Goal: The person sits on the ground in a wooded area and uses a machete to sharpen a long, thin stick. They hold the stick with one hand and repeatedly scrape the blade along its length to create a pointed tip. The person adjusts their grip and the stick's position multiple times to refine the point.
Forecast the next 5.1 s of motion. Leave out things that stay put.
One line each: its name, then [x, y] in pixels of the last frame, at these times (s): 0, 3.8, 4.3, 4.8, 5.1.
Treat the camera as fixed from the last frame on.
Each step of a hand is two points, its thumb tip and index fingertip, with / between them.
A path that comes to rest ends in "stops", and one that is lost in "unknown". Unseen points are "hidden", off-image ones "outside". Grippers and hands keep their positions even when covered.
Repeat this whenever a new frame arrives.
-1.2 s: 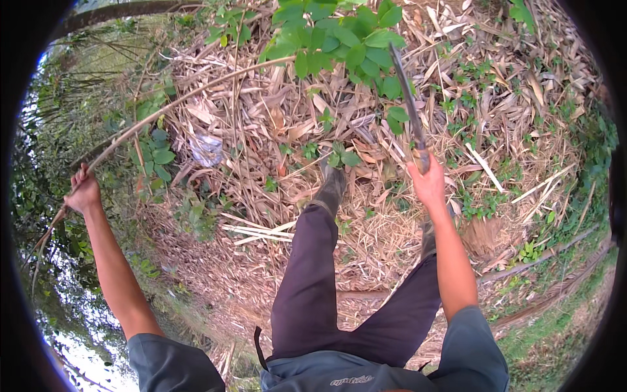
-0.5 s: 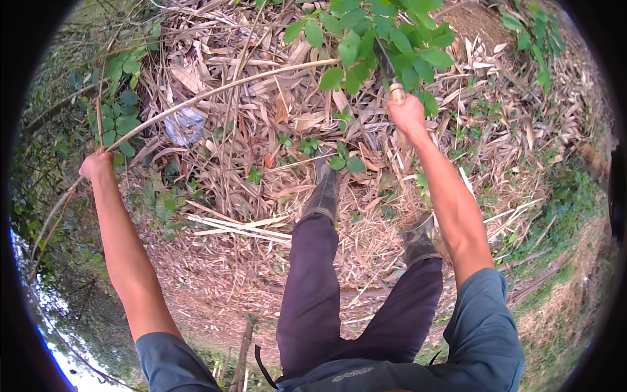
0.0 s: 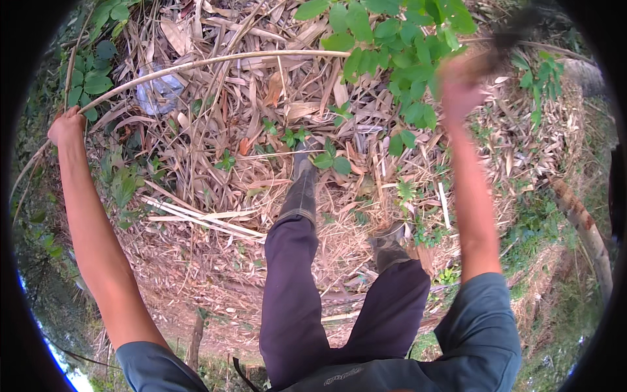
machete with wooden handle: [505, 41] [458, 96] [413, 169] [463, 185] [506, 235]
long thin stick: [216, 60] hidden hidden [184, 121] [211, 178]
right hand: [442, 95]/[453, 91] [448, 67]/[453, 75] [408, 179]/[410, 183] [462, 227]/[466, 219] [491, 273]/[495, 267]

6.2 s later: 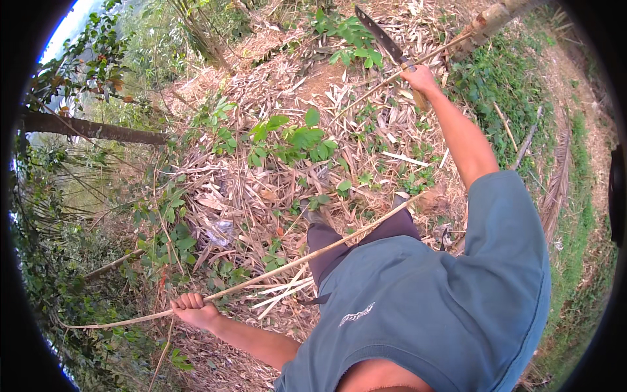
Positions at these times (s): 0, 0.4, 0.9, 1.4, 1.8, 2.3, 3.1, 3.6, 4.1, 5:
machete with wooden handle: [390, 49] [422, 66] [479, 158] [508, 179] [521, 195] [528, 203] [528, 166] [505, 164] [451, 161] [429, 189]
long thin stick: [255, 280] [289, 232] [439, 187] [461, 216] [481, 244] [487, 260] [512, 228] [485, 227] [425, 258] [429, 220]
left hand: [170, 302]/[184, 309] [206, 254]/[224, 261] [354, 193]/[368, 201] [431, 219]/[442, 221] [444, 261]/[448, 249] [460, 273]/[464, 266] [493, 259]/[489, 253] [472, 240]/[463, 246] [447, 234]/[442, 243] [413, 260]/[410, 269]
right hand: [401, 75]/[407, 77] [432, 99]/[436, 99] [494, 191]/[494, 185] [516, 201]/[517, 192] [528, 219]/[530, 211] [536, 229]/[537, 220] [538, 191]/[537, 187] [517, 186]/[515, 181] [462, 177]/[460, 175] [446, 181]/[442, 178]

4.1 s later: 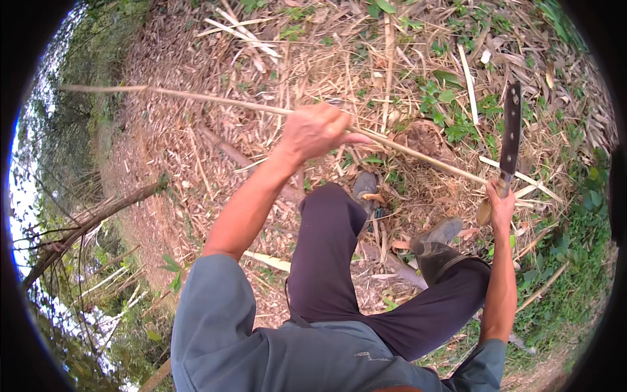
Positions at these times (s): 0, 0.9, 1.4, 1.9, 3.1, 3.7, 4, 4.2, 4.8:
machete with wooden handle: [509, 147] [443, 114] [459, 102] [464, 115] [432, 129] [434, 119] [442, 133] [448, 142] [439, 137]
long thin stick: [294, 114] [386, 130] [412, 134] [399, 137] [398, 126] [411, 126] [407, 124] [410, 131] [405, 135]
left hand: [360, 141]/[332, 128] [302, 123]/[287, 129] [393, 135]/[383, 132] [379, 134]/[370, 133] [384, 133]/[377, 124] [390, 130]/[376, 130] [397, 128]/[382, 127] [402, 134]/[385, 133] [398, 141]/[383, 137]
right hand: [489, 184]/[491, 182] [470, 155]/[473, 145] [475, 145]/[482, 139] [466, 158]/[475, 156] [432, 160]/[446, 157] [438, 159]/[450, 153] [439, 170]/[451, 163] [441, 179]/[452, 174] [434, 177]/[446, 170]

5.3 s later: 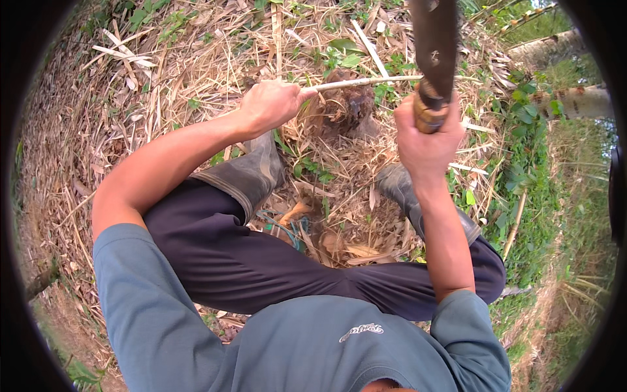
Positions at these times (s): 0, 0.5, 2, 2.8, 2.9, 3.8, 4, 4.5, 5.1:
machete with wooden handle: [435, 54] [366, 74] [375, 74] [426, 55] [445, 60] [361, 76] [373, 86] [373, 82] [374, 79]
long thin stick: [318, 88] [316, 89] [307, 88] [310, 89] [310, 90] [307, 93] [313, 90] [304, 79] [310, 87]
left hand: [314, 94]/[287, 105] [311, 91]/[294, 110] [294, 90]/[292, 87] [292, 92]/[291, 88] [292, 92]/[291, 88] [310, 94]/[295, 104] [317, 94]/[294, 95] [304, 87]/[291, 78] [310, 95]/[296, 87]
right hand: [401, 99]/[418, 87] [381, 129]/[388, 121] [383, 133]/[389, 124] [403, 106]/[412, 99] [410, 100]/[421, 94] [374, 131]/[380, 120] [377, 134]/[382, 130] [380, 139]/[385, 133] [380, 134]/[387, 127]

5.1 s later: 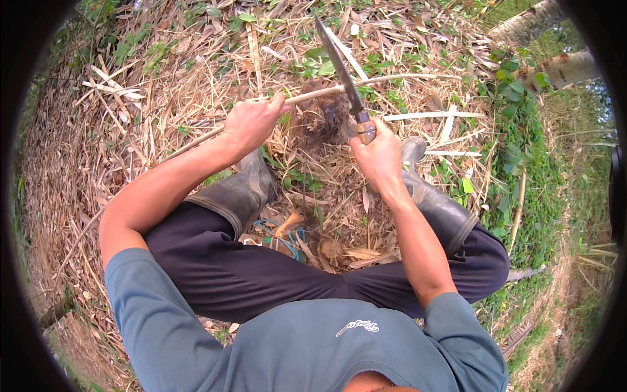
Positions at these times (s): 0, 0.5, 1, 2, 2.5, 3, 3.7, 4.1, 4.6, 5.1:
machete with wooden handle: [348, 83] [346, 89] [373, 91] [373, 136] [371, 144] stops
long thin stick: [284, 102] [201, 136] [249, 113] [251, 72] [213, 88] [199, 87] [287, 60] [264, 52] [291, 67] [291, 59]
left hand: [285, 110]/[272, 104] [282, 111]/[267, 108] [242, 122]/[232, 123] [247, 85]/[245, 74] [307, 62]/[322, 37] [301, 54]/[293, 10] [245, 61]/[227, 62] [237, 40]/[217, 48] [217, 45]/[204, 60] [204, 39]/[194, 57]
right hand: [357, 137]/[364, 130] [352, 135]/[359, 132] [372, 138]/[378, 137] [375, 124]/[387, 112] [365, 52]/[372, 42] [447, 85]/[451, 81] [457, 111]/[464, 107] [447, 118]/[453, 118] [441, 120]/[452, 128] [443, 111]/[456, 119]

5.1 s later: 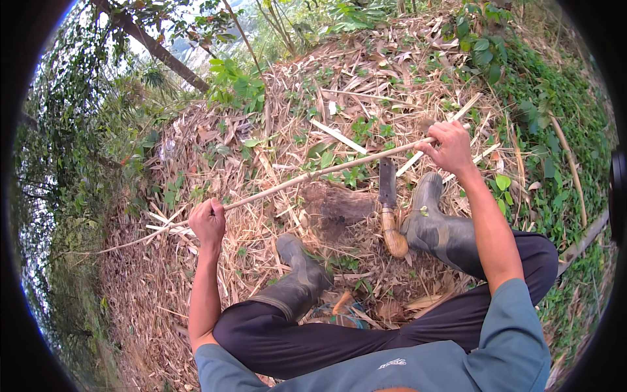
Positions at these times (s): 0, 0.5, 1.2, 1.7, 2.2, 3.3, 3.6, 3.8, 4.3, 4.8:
machete with wooden handle: [389, 204] [389, 204] [389, 204] [389, 204] [389, 204] [389, 204] [390, 197] [395, 197] [370, 188] [324, 168]
long thin stick: [269, 191] [278, 167] [208, 180] [225, 174] [247, 135] [289, 176] [305, 180] [312, 185] [323, 186] [323, 184]
left hand: [215, 197]/[216, 209] [176, 191]/[180, 208] [171, 179]/[169, 195] [221, 165]/[215, 183] [234, 150]/[219, 146] [279, 199]/[280, 205] [295, 204]/[294, 209] [301, 208]/[298, 212] [309, 206]/[305, 211] [313, 200]/[310, 203]
right hand: [416, 147]/[436, 141] [432, 131]/[449, 118] [421, 142]/[440, 138] [426, 139]/[439, 135] [477, 97]/[487, 97] [428, 190]/[435, 181] [385, 233]/[400, 209] [392, 220]/[406, 206] [391, 235]/[400, 219] [352, 207]/[355, 193]

